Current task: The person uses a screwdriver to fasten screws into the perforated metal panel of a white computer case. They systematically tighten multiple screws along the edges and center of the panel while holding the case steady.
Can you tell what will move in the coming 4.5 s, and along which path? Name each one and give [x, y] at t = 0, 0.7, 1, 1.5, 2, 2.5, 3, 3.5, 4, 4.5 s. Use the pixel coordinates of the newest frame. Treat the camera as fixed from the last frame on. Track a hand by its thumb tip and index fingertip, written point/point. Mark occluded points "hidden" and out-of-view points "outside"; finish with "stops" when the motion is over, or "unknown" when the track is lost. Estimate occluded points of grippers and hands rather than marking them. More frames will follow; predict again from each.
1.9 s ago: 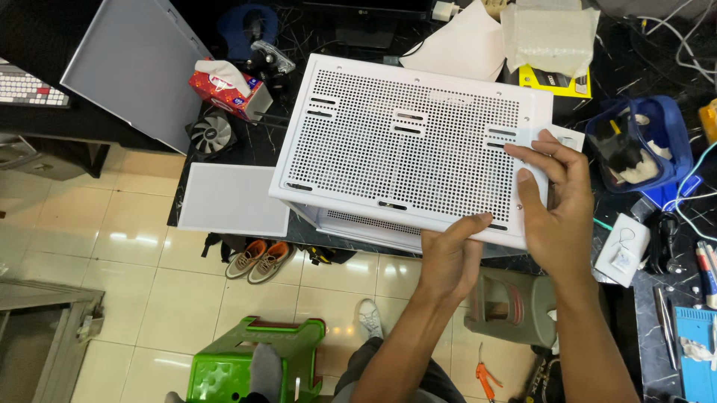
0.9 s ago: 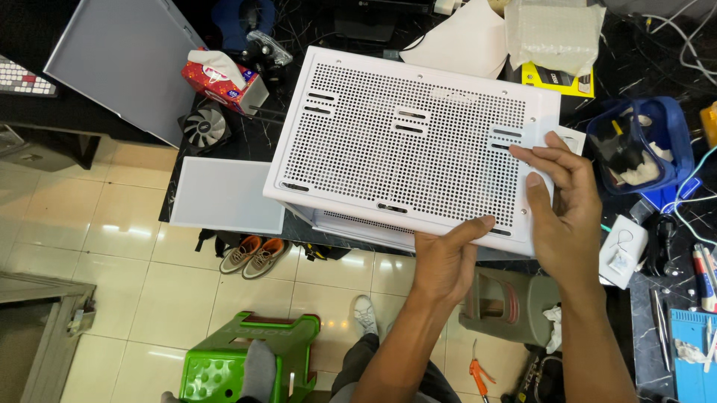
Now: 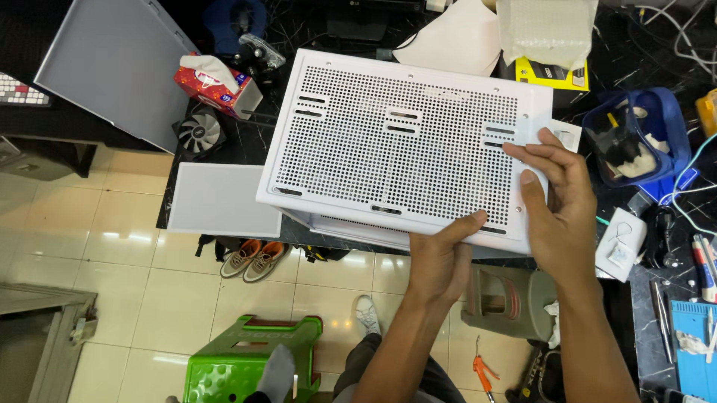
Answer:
green-handled screwdriver: hidden hidden hidden [532, 225] [532, 225] [532, 225] [532, 225] [532, 225] [535, 203] [542, 210]
left hand: [485, 216]/[450, 171] [483, 215]/[459, 176] [484, 214]/[453, 175] [475, 217]/[437, 172] [414, 210]/[394, 180] [413, 205]/[394, 179] [418, 202]/[394, 175] [423, 202]/[399, 174] [420, 200]/[393, 174] [404, 199]/[382, 174]
right hand: [526, 172]/[530, 155] [526, 170]/[530, 153] [529, 172]/[532, 153] [525, 212]/[529, 201] [509, 219]/[517, 207] [500, 213]/[508, 204] [503, 213]/[507, 211] [511, 196]/[511, 198] [557, 203]/[558, 199] [582, 212]/[584, 209]

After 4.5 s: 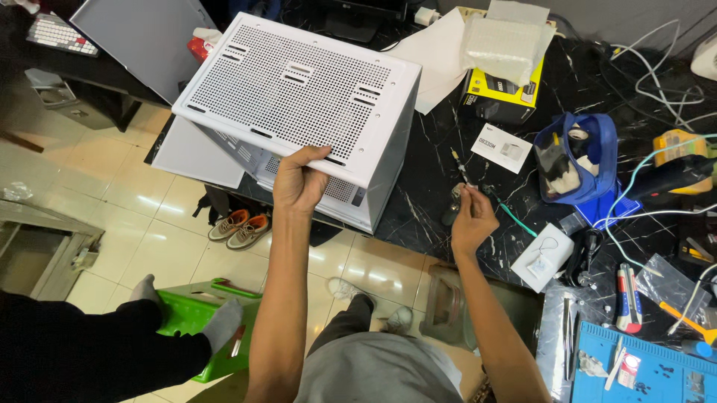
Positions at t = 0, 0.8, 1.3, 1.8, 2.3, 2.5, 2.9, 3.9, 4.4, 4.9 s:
green-handled screwdriver: [465, 203] [462, 205] [462, 206] [463, 205] [461, 206] [461, 208] [459, 206] [474, 60] [344, 46] [307, 47]
left hand: [323, 156]/[314, 136] [321, 154]/[311, 130] [319, 155]/[310, 131] [317, 155]/[309, 134] [317, 156]/[310, 134] [316, 157]/[308, 136] [316, 156]/[307, 134] [326, 140]/[312, 138] [294, 125]/[292, 110] [279, 118]/[266, 117]
right hand: [464, 189]/[466, 187] [466, 192]/[465, 188] [468, 196]/[465, 185] [468, 196]/[463, 188] [452, 196]/[465, 187] [456, 199]/[464, 191] [453, 204]/[459, 201] [443, 87]/[463, 64] [321, 56]/[301, 36] [304, 42]/[277, 28]

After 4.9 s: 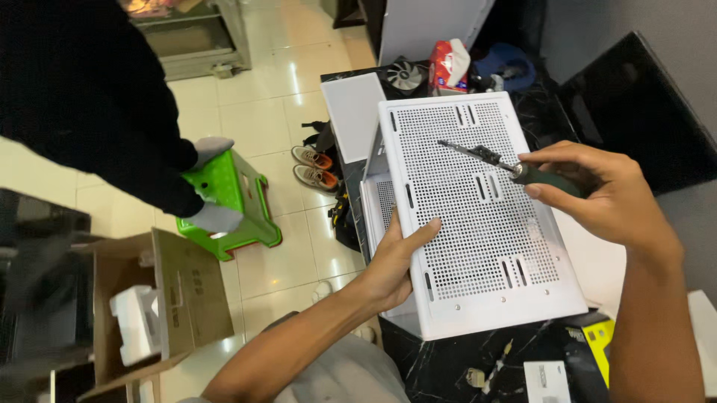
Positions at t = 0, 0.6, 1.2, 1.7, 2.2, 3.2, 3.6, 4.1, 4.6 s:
green-handled screwdriver: [522, 174] [509, 161] [500, 160] [499, 153] [513, 153] [509, 136] [510, 137] [504, 140] [497, 146]
left hand: [437, 223]/[430, 196] [437, 224]/[436, 200] [439, 220]/[435, 196] [440, 221]/[438, 200] [443, 224]/[440, 202] [440, 225]/[441, 206] [441, 227]/[442, 216] [442, 227]/[442, 213] [442, 230]/[446, 208]
right hand: [529, 196]/[525, 163] [521, 177]/[531, 156] [517, 178]/[519, 154] [515, 171]/[524, 147] [534, 162]/[556, 139] [546, 107]/[579, 73] [548, 108]/[580, 74] [528, 111]/[570, 71] [504, 129]/[546, 80]

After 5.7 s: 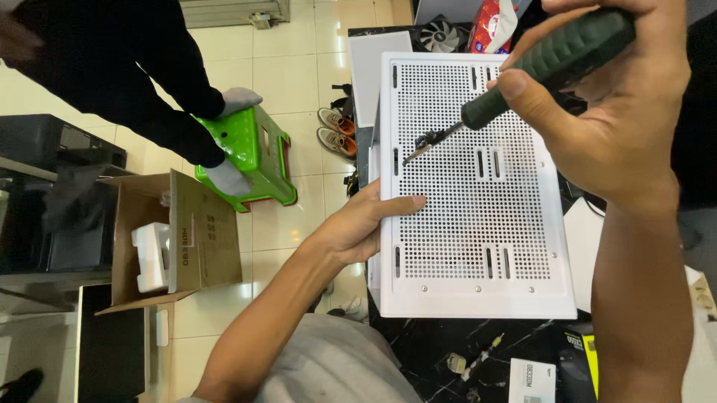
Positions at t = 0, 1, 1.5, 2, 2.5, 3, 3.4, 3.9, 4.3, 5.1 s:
green-handled screwdriver: [488, 106] [493, 108] [479, 108] [460, 111] [461, 112] [469, 110] [469, 107] stops
right hand: [502, 68]/[579, 5] [513, 67]/[584, 13] [495, 75]/[567, 16] [460, 81]/[519, 15] [468, 81]/[520, 11] [478, 79]/[545, 15] [479, 72]/[551, 8] [480, 68]/[554, 2] [482, 64]/[551, 11] [485, 68]/[544, 14]

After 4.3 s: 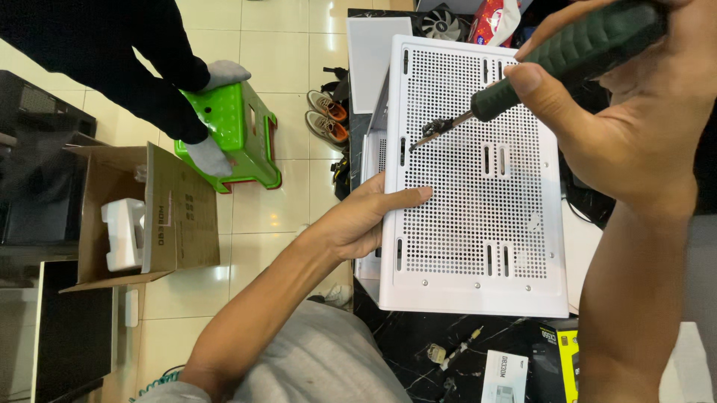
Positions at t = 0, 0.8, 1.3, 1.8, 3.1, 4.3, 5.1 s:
green-handled screwdriver: [497, 98] [498, 99] [501, 95] [501, 95] [477, 109] [462, 109] [464, 108]
right hand: [513, 57]/[599, 6] [516, 61]/[590, 9] [516, 55]/[595, 4] [518, 52]/outside [474, 89]/[533, 15] [453, 103]/[487, 31] [461, 98]/[465, 39]

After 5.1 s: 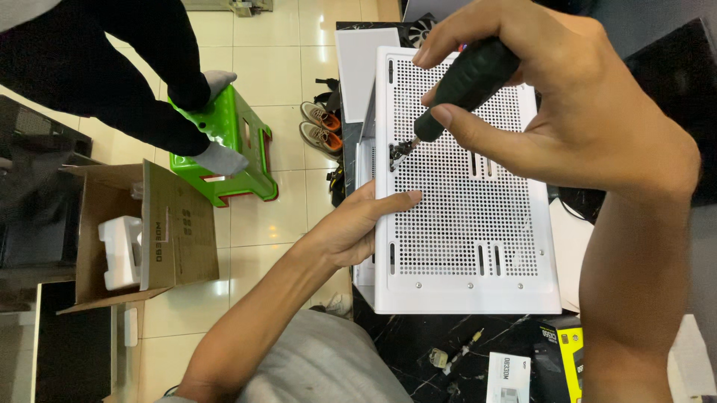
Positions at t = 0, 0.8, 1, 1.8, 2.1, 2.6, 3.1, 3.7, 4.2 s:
green-handled screwdriver: [437, 118] [435, 115] [428, 106] [432, 115] [434, 125] [430, 132] [431, 123] [432, 116] [419, 126]
left hand: [419, 196]/[427, 183] [418, 198]/[426, 179] [419, 199]/[422, 181] [419, 201]/[425, 176] stops
right hand: [434, 109]/[433, 54] [442, 120]/[438, 77] [391, 102]/[435, 57] [436, 53]/[435, 40] [440, 94]/[435, 85] [453, 147]/[442, 111] [441, 124]/[451, 99] [447, 121]/[462, 89] [432, 132]/[435, 105]

